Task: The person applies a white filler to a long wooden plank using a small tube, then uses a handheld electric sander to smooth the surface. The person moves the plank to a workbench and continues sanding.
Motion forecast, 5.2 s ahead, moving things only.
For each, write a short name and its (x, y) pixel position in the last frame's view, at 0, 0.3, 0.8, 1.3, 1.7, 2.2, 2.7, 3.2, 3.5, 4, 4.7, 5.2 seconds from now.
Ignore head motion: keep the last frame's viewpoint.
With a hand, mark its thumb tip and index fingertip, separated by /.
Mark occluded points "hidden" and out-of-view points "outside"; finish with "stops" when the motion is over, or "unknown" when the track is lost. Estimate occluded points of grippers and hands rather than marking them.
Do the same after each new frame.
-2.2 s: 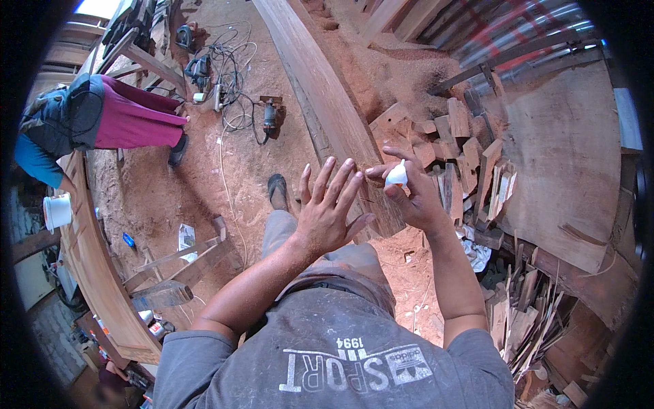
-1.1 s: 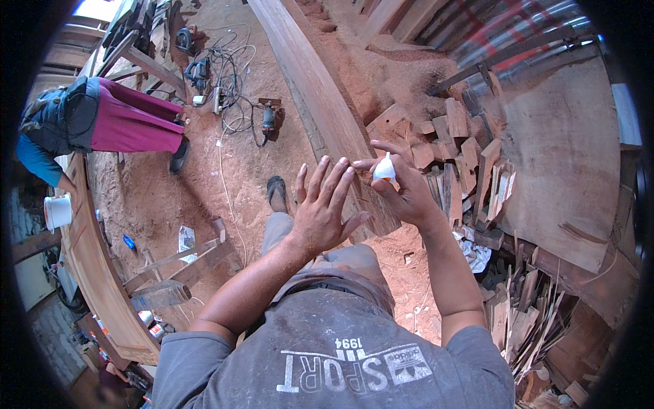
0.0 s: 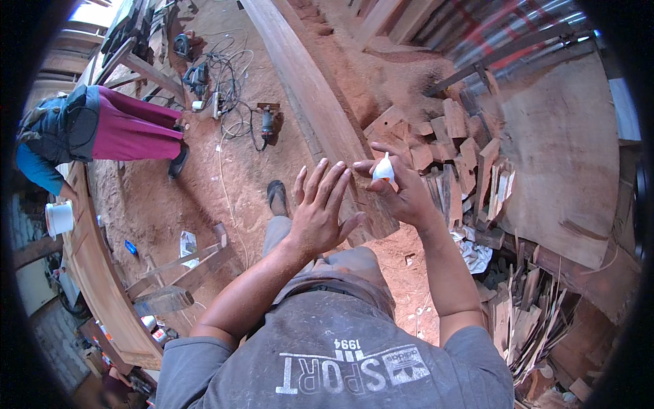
small white glue bottle: (383, 170) (386, 176) (386, 180) (385, 183) (388, 176) (390, 183) (386, 175) (390, 171) (390, 176) (386, 173) (411, 179) (399, 182)
right hand: (370, 187)/(372, 170) (372, 191)/(374, 175) (372, 196)/(375, 179) (371, 198)/(376, 178) (372, 192)/(369, 170) (374, 201)/(375, 178) (373, 193)/(375, 175) (376, 189)/(370, 167) (375, 193)/(376, 177) (372, 190)/(375, 174) (394, 188)/(398, 171) (392, 194)/(397, 174)

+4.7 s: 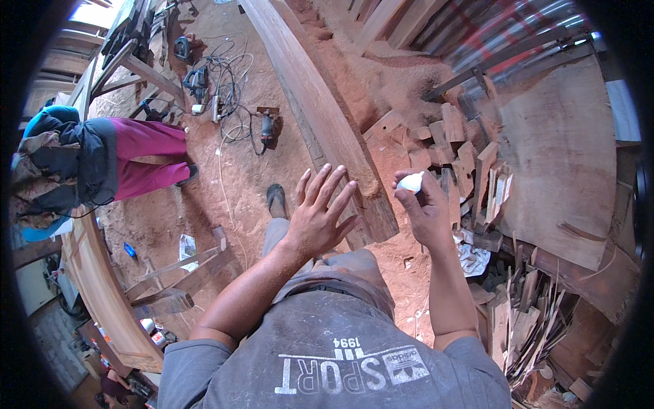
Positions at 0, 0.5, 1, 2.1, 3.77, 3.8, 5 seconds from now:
small white glue bottle: (411, 183) (398, 186) (389, 189) (386, 191) (386, 192) (386, 192) (399, 181)
left hand: (358, 220)/(353, 181) (362, 226)/(367, 188) (364, 232)/(370, 194) (363, 233)/(368, 193) (362, 233)/(371, 196) (362, 233)/(371, 196) (334, 235)/(329, 209)
right hand: (394, 192)/(398, 176) (392, 198)/(397, 178) (387, 198)/(394, 182) (384, 200)/(391, 184) (385, 202)/(392, 184) (386, 201)/(393, 185) (377, 183)/(384, 178)

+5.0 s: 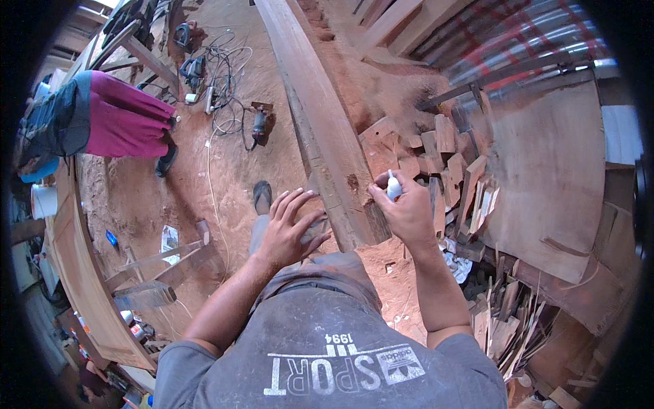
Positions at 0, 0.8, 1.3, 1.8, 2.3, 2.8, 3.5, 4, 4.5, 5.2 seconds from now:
small white glue bottle: (393, 187) (380, 180) (406, 184) (395, 205) (407, 218) (379, 242) (369, 274) (363, 306) (322, 374) (264, 402)
long pale wooden plank: (323, 105) (323, 105) (323, 105) (323, 105) (323, 105) (311, 87) (306, 89) (310, 126) (346, 245) (348, 379)
left hand: (324, 236)/(322, 210) (318, 234)/(315, 214) (317, 231)/(312, 214) (322, 229)/(321, 214) (317, 225)/(312, 213) (289, 165)/(285, 160) (267, 29)/(283, 45) (286, 29)/(293, 35) (369, 120)/(375, 129) (399, 325)/(398, 318)
right hand: (372, 188)/(379, 183) (361, 179)/(367, 172) (383, 180)/(387, 175) (377, 200)/(372, 194) (383, 214)/(393, 206) (349, 238)/(381, 215) (348, 253)/(374, 245) (361, 288)/(354, 284) (326, 366)/(324, 358) (275, 403)/(274, 397)

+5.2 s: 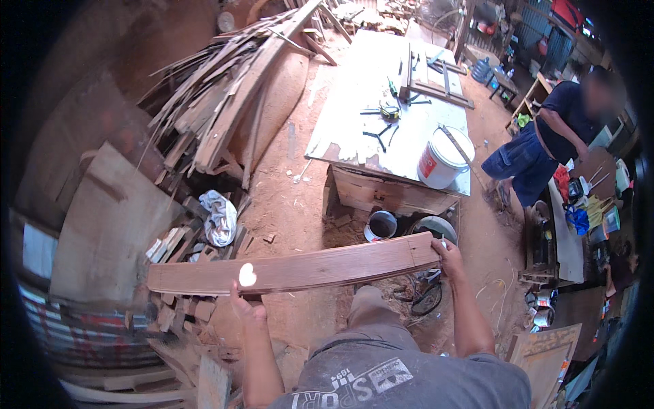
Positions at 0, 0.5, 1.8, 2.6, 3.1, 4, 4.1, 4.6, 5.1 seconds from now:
small white glue bottle: (443, 244) (480, 218) (506, 210) (499, 218) (506, 391) hidden hidden hidden hidden
long pale wooden plank: (296, 270) (354, 192) (396, 169) (381, 159) (381, 159) (381, 159) (381, 159) hidden hidden
left hand: (231, 280)/(236, 274) (315, 192)/(319, 191) (356, 163)/(352, 185) (296, 282)/(290, 291) (334, 230)/(329, 237) (303, 307)/(307, 311) (278, 343)/(281, 338) unknown
right hand: (433, 238)/(430, 240) (471, 212)/(470, 216) (493, 198)/(494, 205) (498, 216)/(500, 218) (527, 367)/(529, 369) (374, 233)/(375, 237) (352, 237)/(355, 241) (270, 347)/(275, 340) (264, 405)/(269, 400)

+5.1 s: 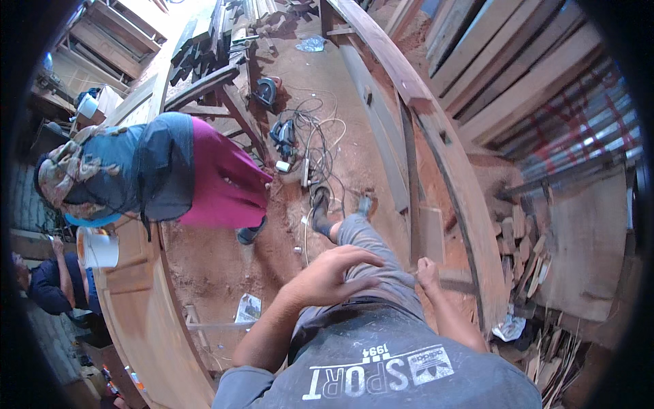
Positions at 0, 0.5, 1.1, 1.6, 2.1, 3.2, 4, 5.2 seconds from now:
reddish-brown wooden plank with dark knot: (388, 57) (388, 57) (395, 57) (396, 80) (432, 138) (434, 115) (437, 54) (442, 105)
handheld corded electric trimmer/sander: (365, 204) (365, 204) (365, 204) (365, 204) (365, 204) (350, 121) (363, 43) (447, 169)
left hand: (376, 283)/(381, 265) (362, 84)/(359, 80) (367, 52)/(394, 48) (360, 50)/(386, 54) (393, 77)/(427, 79) (397, 81)/(425, 83) (377, 25)/(382, 44) (400, 85)/(419, 90)
right hand: (419, 257)/(416, 264) (407, 92)/(408, 92) (393, 79)/(410, 82) (336, 123)/(333, 131) (335, 174)/(329, 171) (343, 119)/(357, 127) (369, 52)/(374, 61) (457, 152)/(453, 168)

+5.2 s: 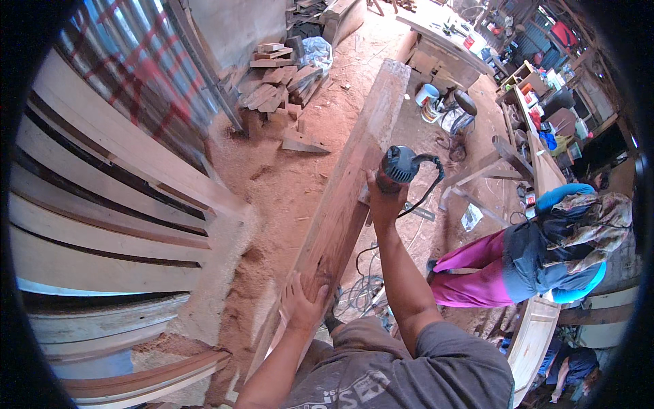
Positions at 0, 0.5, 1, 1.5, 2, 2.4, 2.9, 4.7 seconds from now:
handheld corded electric trimmer/sander: (394, 172) (400, 153) (384, 211) (396, 177) (407, 140) (375, 238) (391, 186) (380, 214)
right hand: (369, 175)/(392, 168) (376, 154)/(391, 148) (360, 210)/(377, 203) (371, 180)/(388, 175) (386, 147)/(401, 144) (346, 237)/(372, 227) (364, 189)/(386, 183) (354, 215)/(376, 209)

